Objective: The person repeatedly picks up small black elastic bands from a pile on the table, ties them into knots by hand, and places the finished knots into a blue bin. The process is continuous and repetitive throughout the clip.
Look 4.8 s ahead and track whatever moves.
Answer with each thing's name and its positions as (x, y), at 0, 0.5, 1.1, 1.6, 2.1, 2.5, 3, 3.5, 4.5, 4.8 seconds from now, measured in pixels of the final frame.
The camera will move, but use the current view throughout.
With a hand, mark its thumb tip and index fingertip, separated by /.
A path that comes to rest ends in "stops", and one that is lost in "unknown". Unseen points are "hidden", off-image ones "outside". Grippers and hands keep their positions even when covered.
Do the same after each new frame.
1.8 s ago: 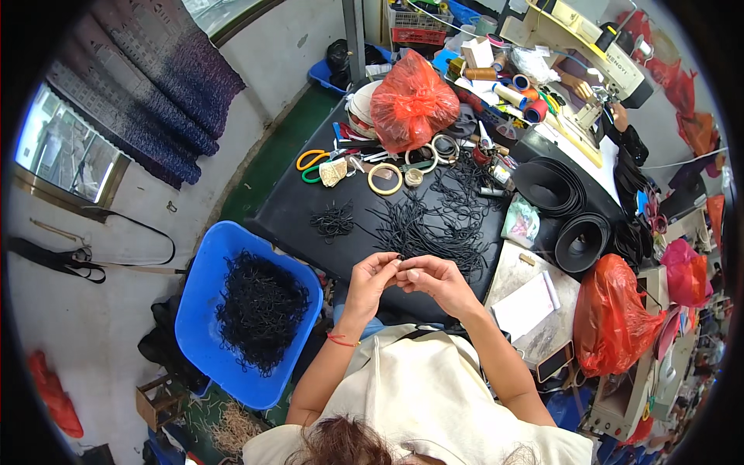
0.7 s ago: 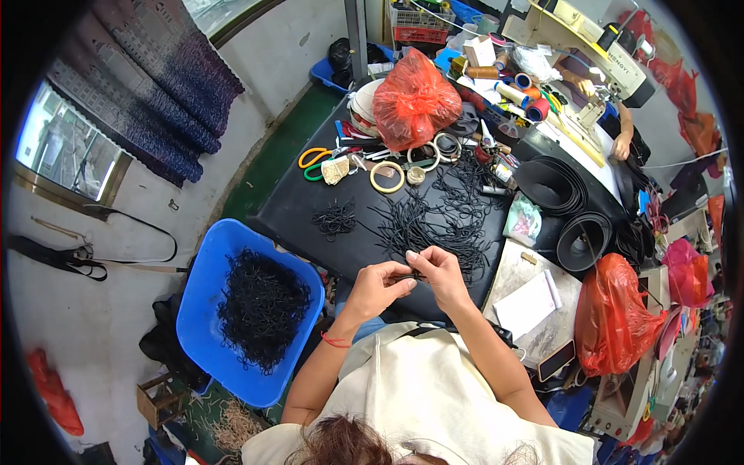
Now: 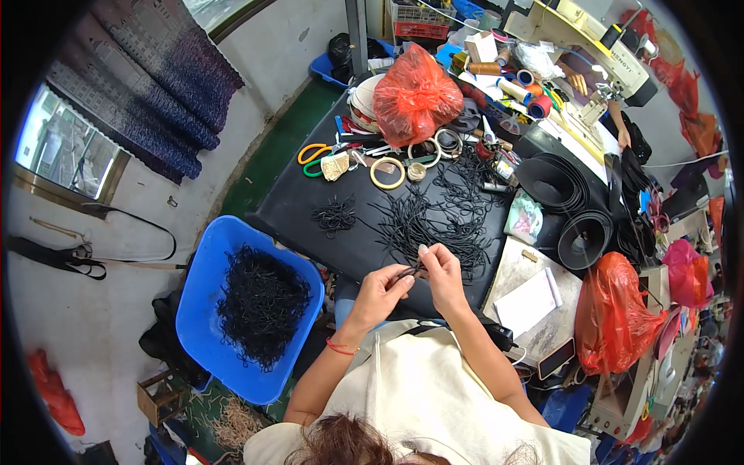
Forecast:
black elastic cord: (410, 271) (406, 265) (413, 264) (414, 260) (421, 254) (416, 268) (343, 227) hidden hidden hidden
black elastic cord: hidden hidden hidden hidden hidden hidden hidden (401, 266) (438, 254) (415, 246)
left hand: (413, 278)/(416, 278) (409, 266)/(413, 268) (408, 261)/(413, 266) (415, 270)/(416, 261) (407, 244)/(418, 245) (413, 262)/(422, 267) (353, 234)/(340, 229) (392, 262)/(391, 255) (420, 261)/(425, 260) (411, 247)/(419, 246)
right hand: (421, 248)/(421, 263) (421, 255)/(419, 261) (422, 263)/(415, 260) (426, 243)/(424, 256) (435, 233)/(428, 228) (421, 239)/(411, 249) (414, 264)/(421, 259) (413, 274)/(419, 270) (451, 235)/(453, 231) (424, 249)/(421, 241)

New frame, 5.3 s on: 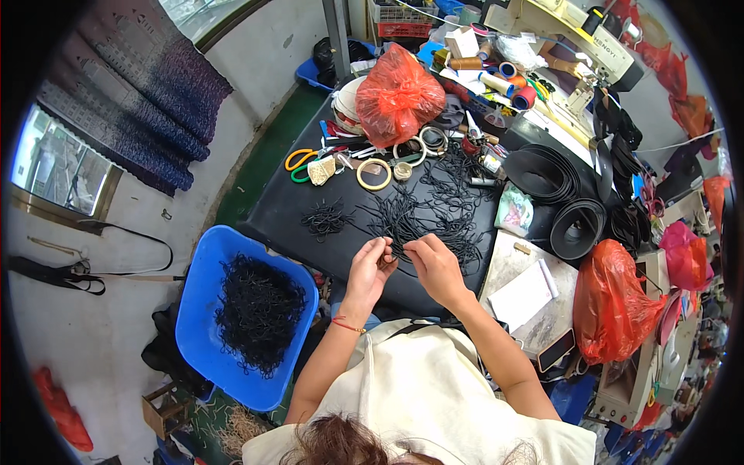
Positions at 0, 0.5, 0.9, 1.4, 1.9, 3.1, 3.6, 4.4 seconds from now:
black elastic cord: (396, 257) (402, 260) (393, 250) (385, 244) (379, 251) (406, 272) (398, 271) (388, 264)
left hand: (378, 241)/(387, 243) (391, 260)/(395, 260) (389, 253)/(395, 244) (376, 250)/(381, 240) (385, 259)/(376, 246) (400, 279)/(403, 274) (401, 278)/(404, 277) (391, 267)/(396, 268)
right hand: (412, 253)/(410, 247) (420, 257)/(415, 254) (405, 260)/(402, 253) (392, 253)/(393, 253) (391, 255)/(397, 244) (407, 250)/(409, 257) (404, 255)/(409, 272) (402, 261)/(399, 264)

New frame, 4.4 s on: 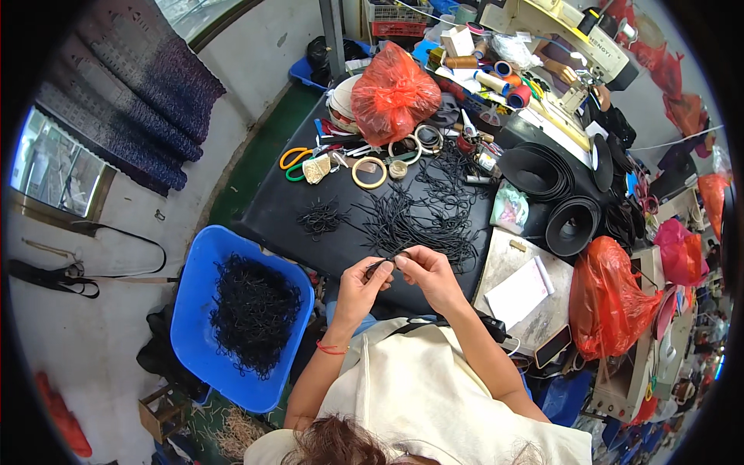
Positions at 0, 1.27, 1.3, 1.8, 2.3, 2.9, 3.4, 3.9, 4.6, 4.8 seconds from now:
black elastic cord: (386, 262) (399, 266) (398, 266) (340, 221) hidden hidden hidden hidden hidden hidden
black elastic cord: hidden hidden hidden hidden (395, 258) (417, 246) (388, 247) (383, 258) (397, 259) (389, 250)
left hand: (389, 265)/(394, 266) (394, 260)/(404, 264) (394, 261)/(404, 264) (348, 226)/(345, 227) (389, 259)/(391, 252) (399, 270)/(403, 272) (384, 250)/(390, 247) (376, 247)/(382, 248) (382, 264)/(387, 257) (380, 257)/(388, 246)
right hand: (400, 258)/(397, 262) (404, 237)/(396, 249) (404, 236)/(397, 249) (398, 260)/(402, 255) (398, 265)/(402, 260) (439, 217)/(444, 216) (400, 253)/(398, 246) (402, 253)/(400, 245) (407, 245)/(405, 244) (398, 259)/(395, 257)

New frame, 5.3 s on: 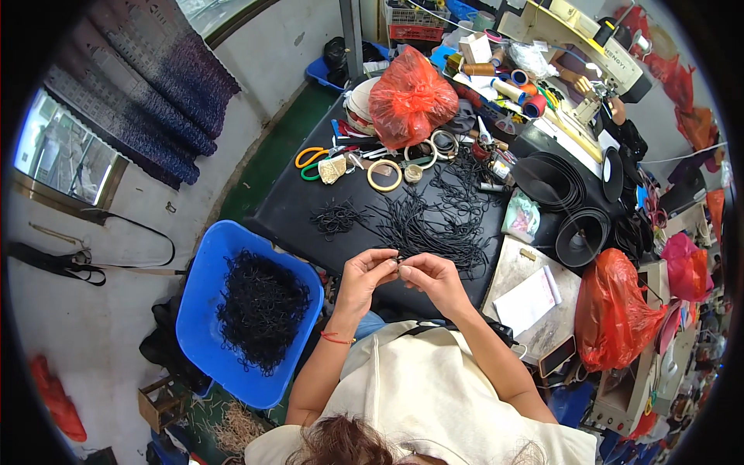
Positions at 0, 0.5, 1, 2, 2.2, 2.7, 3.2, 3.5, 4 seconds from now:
black elastic cord: (399, 260) (395, 260) (413, 279) (422, 275) (410, 270) (406, 267) (409, 268) (414, 274) (405, 261)
left hand: (391, 262)/(395, 254) (401, 269)/(393, 258) (411, 287)/(411, 279) (419, 284)/(419, 282) (405, 275)/(406, 274) (402, 268)/(404, 271) (406, 272)/(410, 268) (411, 278)/(412, 273) (398, 270)/(401, 254)
right hand: (405, 268)/(401, 268) (404, 259)/(411, 258) (410, 252)/(414, 259) (424, 248)/(431, 266) (419, 252)/(420, 263) (410, 269)/(408, 270) (416, 251)/(416, 260) (415, 254)/(416, 263) (425, 251)/(420, 260)

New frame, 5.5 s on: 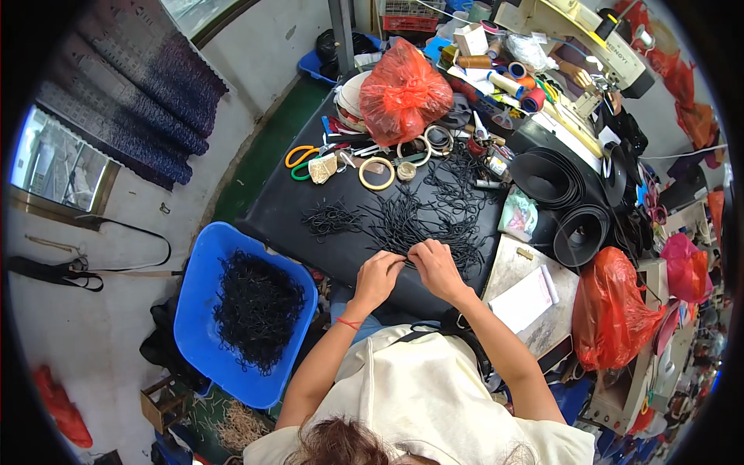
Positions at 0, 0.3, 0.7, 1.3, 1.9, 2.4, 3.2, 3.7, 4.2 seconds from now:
black elastic cord: (407, 260) (414, 259) (402, 253) (394, 258) (397, 271) (389, 261) (389, 268) (409, 276) (403, 281)
left hand: (401, 263)/(402, 258) (400, 268)/(405, 269) (394, 255)/(401, 255) (373, 246)/(379, 248) (385, 272)/(386, 268) (384, 261)/(389, 254) (394, 276)/(385, 262) (398, 289)/(398, 280) (404, 288)/(407, 289)
right hand: (414, 258)/(414, 254) (426, 249)/(426, 243) (414, 247)/(413, 240) (411, 261)/(407, 253) (412, 261)/(409, 253) (401, 278)/(394, 270) (399, 264)/(405, 259) (418, 251)/(413, 262) (407, 262)/(407, 278)

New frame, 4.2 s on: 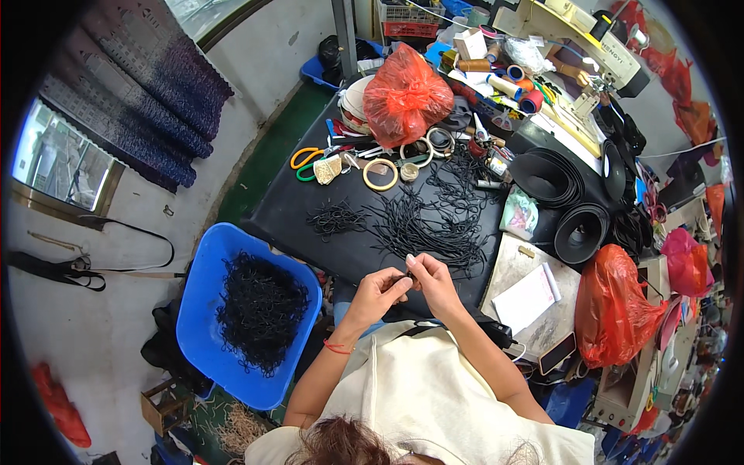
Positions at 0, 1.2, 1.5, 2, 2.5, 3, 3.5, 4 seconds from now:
black elastic cord: (408, 276) (403, 261) (413, 245) (440, 268) (468, 310) (520, 339) (523, 353) (516, 351)
left hand: (409, 283)/(412, 284) (402, 260)/(405, 265) (401, 243)/(413, 243) (444, 251)/(446, 264) (466, 307)/(466, 317) (518, 336)/(514, 338) (526, 369)/(519, 371) (513, 358)/(499, 357)
right hand: (411, 257)/(412, 272) (413, 266)/(409, 262) (417, 257)/(414, 249) (456, 243)/(447, 245) (490, 302)/(472, 304) (521, 352)/(516, 341) (524, 359)/(513, 357) (513, 342)/(504, 344)

